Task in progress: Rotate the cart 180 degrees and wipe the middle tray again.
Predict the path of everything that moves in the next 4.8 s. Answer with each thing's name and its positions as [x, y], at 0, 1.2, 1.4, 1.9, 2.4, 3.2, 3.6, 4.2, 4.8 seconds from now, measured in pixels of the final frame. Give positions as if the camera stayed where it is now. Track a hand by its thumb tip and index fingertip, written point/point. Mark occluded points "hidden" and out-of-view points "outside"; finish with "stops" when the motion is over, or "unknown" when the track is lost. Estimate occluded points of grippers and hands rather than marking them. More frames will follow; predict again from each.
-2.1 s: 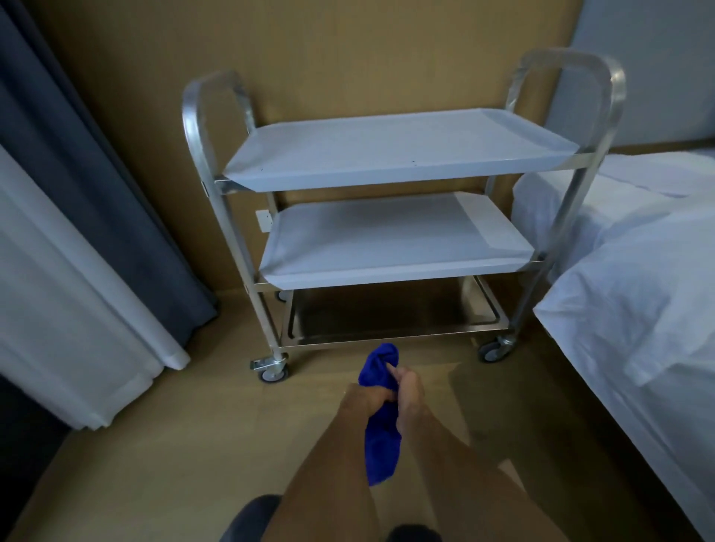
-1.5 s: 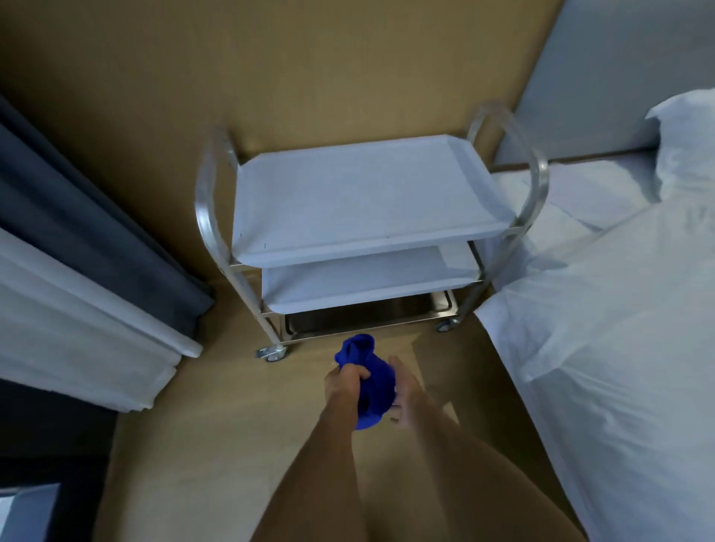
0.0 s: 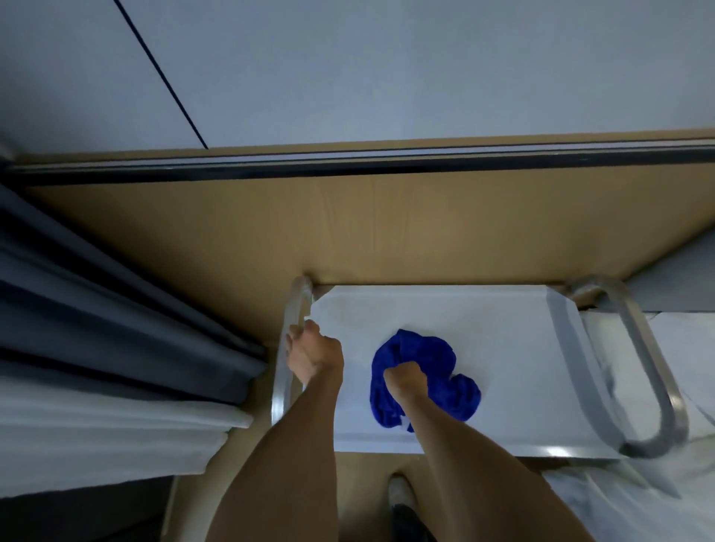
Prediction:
three-tier metal cart: [475, 363] [437, 395] [436, 408] [438, 440] [417, 460] [387, 430] [413, 433] [414, 428] [417, 436]
blue cloth: [422, 378] [444, 453] stops
left hand: [317, 343]/[315, 331] [281, 438]/[276, 418] [283, 490]/[275, 465] outside outside outside unknown
right hand: [396, 377]/[397, 381] outside/[284, 515] outside outside outside outside outside outside outside

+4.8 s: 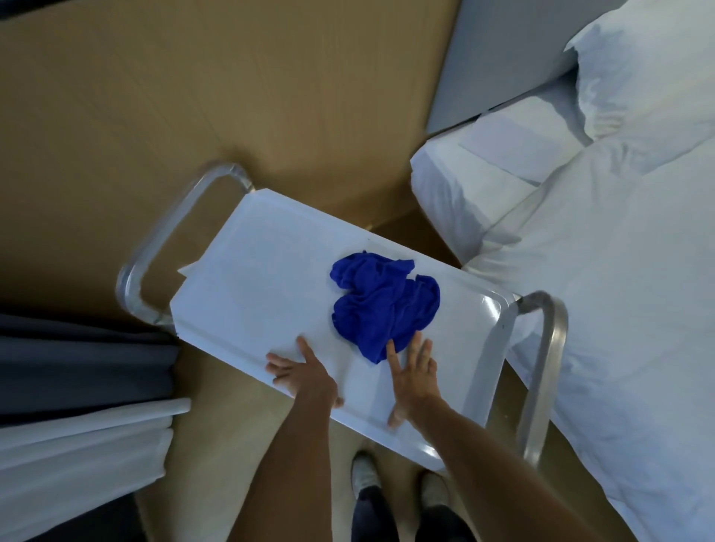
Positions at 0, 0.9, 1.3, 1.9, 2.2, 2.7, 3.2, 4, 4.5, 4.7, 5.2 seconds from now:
three-tier metal cart: [341, 318] [314, 307] [291, 273] [280, 255] [277, 257] [285, 272] [301, 281] [302, 296] stops
blue cloth: [383, 304] [383, 304] [383, 304] [383, 304] [383, 304] [383, 304] [288, 204] [339, 310] [355, 399] [349, 391] [344, 377]
left hand: [341, 397]/[290, 336] [342, 360]/[265, 346] [324, 309]/[249, 315] [307, 282]/[236, 286] [309, 282]/[253, 249] [308, 293]/[254, 262] [280, 268]/[251, 266] [329, 331]/[321, 320] [352, 408]/[348, 401] [347, 402]/[338, 391] [330, 370]/[329, 365]
right hand: [386, 424]/[394, 337] [387, 379]/[385, 303] [372, 301]/[353, 251] [349, 270]/[333, 228] [344, 286]/[334, 226] [327, 263]/[336, 235] [306, 239]/[294, 220] [336, 309]/[339, 307] [354, 386]/[356, 377] [350, 378]/[353, 365] [342, 396]/[330, 385]

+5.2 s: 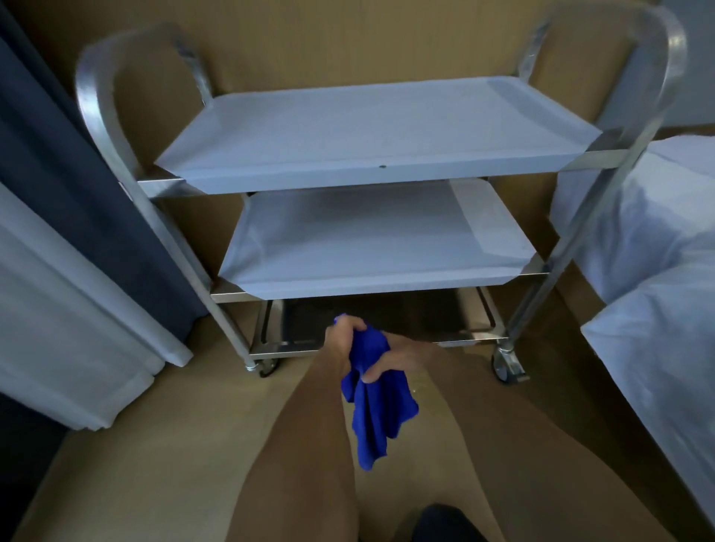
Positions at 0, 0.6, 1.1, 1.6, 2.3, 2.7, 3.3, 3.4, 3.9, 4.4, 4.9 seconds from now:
three-tier metal cart: [378, 212] [371, 214] [332, 214] [382, 210] [390, 210] [386, 208] stops
blue cloth: [378, 391] [258, 269] [234, 269] [341, 273] [521, 254] [442, 229] [428, 233] [465, 237] [516, 249] [445, 251] [504, 257]
left hand: [366, 331]/[367, 331] [178, 239]/[163, 246] [170, 224]/[169, 244] [273, 266]/[247, 239] [329, 258]/[314, 262] [333, 258]/[314, 259] [333, 263]/[310, 257] [330, 264]/[310, 258] [334, 266]/[316, 259] stops
right hand: [367, 382]/[356, 364] [259, 225]/[276, 216] [221, 269]/[228, 244] [324, 258]/[341, 234] [517, 234]/[542, 222] [414, 223]/[429, 209] [404, 227]/[422, 217] [446, 229]/[464, 221] [490, 239]/[519, 228] [421, 250]/[431, 231] [488, 254]/[510, 243]

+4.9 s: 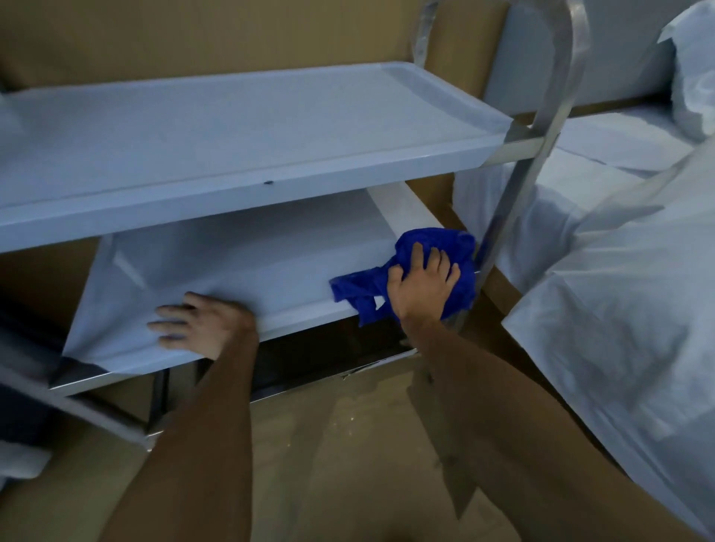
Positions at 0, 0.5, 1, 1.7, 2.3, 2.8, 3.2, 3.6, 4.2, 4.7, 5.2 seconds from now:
blue cloth: [416, 276] [321, 299] [395, 290] [433, 249] [430, 276] [407, 227] [410, 289] [381, 247] [368, 291] [332, 273] [295, 278]
left hand: [217, 312]/[195, 309] [220, 310]/[190, 311] [200, 308]/[180, 301] [305, 276]/[290, 269] [303, 273]/[287, 269] [306, 275]/[290, 266] [301, 277]/[286, 268] [308, 279]/[289, 265] [295, 276]/[287, 276] [218, 292]/[207, 282] [223, 294]/[206, 287]
right hand: [400, 266]/[420, 248] [296, 340]/[290, 277] [378, 312]/[372, 257] [397, 231]/[410, 213] [415, 248]/[437, 234] [378, 213]/[393, 199] [380, 271]/[384, 251] [348, 236]/[356, 220] [333, 284]/[339, 259] [292, 256]/[298, 238] [253, 267]/[263, 248]

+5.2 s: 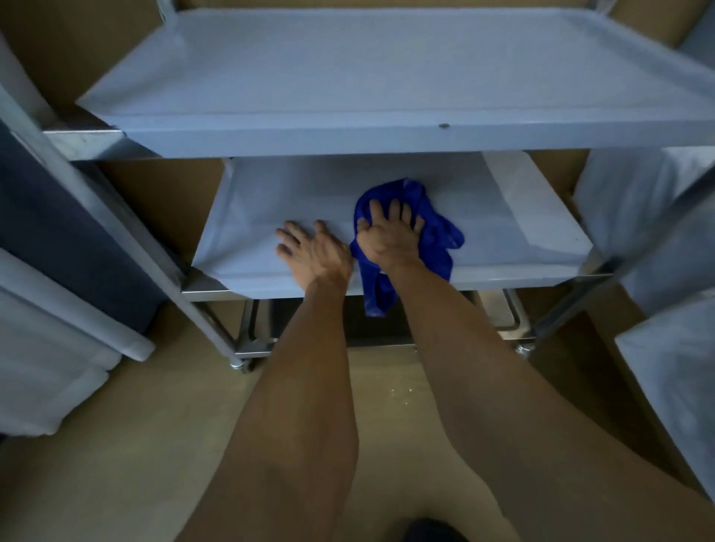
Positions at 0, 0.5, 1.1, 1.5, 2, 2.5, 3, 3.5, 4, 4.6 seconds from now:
three-tier metal cart: [385, 184] [391, 184] [389, 179] [424, 193] [463, 196] [449, 181] [451, 177] [456, 182] [459, 184] [422, 184]
blue cloth: [402, 240] [385, 264] [352, 233] [406, 277] [440, 274] [376, 213] [380, 264] [368, 244] [318, 297] [302, 242]
left hand: [333, 241]/[316, 231] [268, 242]/[255, 225] [273, 242]/[259, 230] [321, 257]/[301, 240] [309, 255]/[281, 232] [300, 234]/[276, 214] [299, 236]/[271, 218] [303, 263]/[301, 265] [168, 198]/[214, 220] [172, 185]/[207, 195]
right hand: [365, 220]/[375, 203] [345, 240]/[358, 218] [315, 219]/[325, 200] [368, 255]/[373, 231] [403, 257]/[405, 232] [338, 198]/[343, 188] [342, 256]/[345, 233] [330, 223]/[332, 206] [275, 290]/[266, 276] [249, 229]/[255, 217]

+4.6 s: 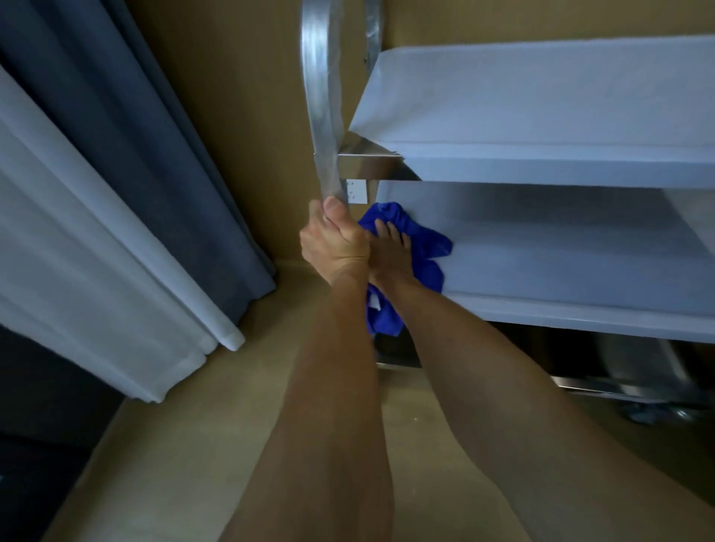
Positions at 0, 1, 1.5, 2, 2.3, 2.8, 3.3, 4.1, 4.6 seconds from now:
three-tier metal cart: [536, 212] [575, 211] [579, 213] [582, 214] [584, 213] [583, 215] [583, 215] [562, 214] [578, 208]
blue cloth: [402, 259] [421, 281] [596, 304] [567, 296] [576, 297] outside [682, 294] [421, 232] [558, 258]
right hand: [356, 243]/[361, 233] [395, 280]/[402, 263] [599, 288]/[613, 269] [540, 272]/[565, 249] [554, 275]/[566, 250] outside [670, 262]/[702, 248] [380, 243]/[381, 222] [569, 248]/[585, 227]

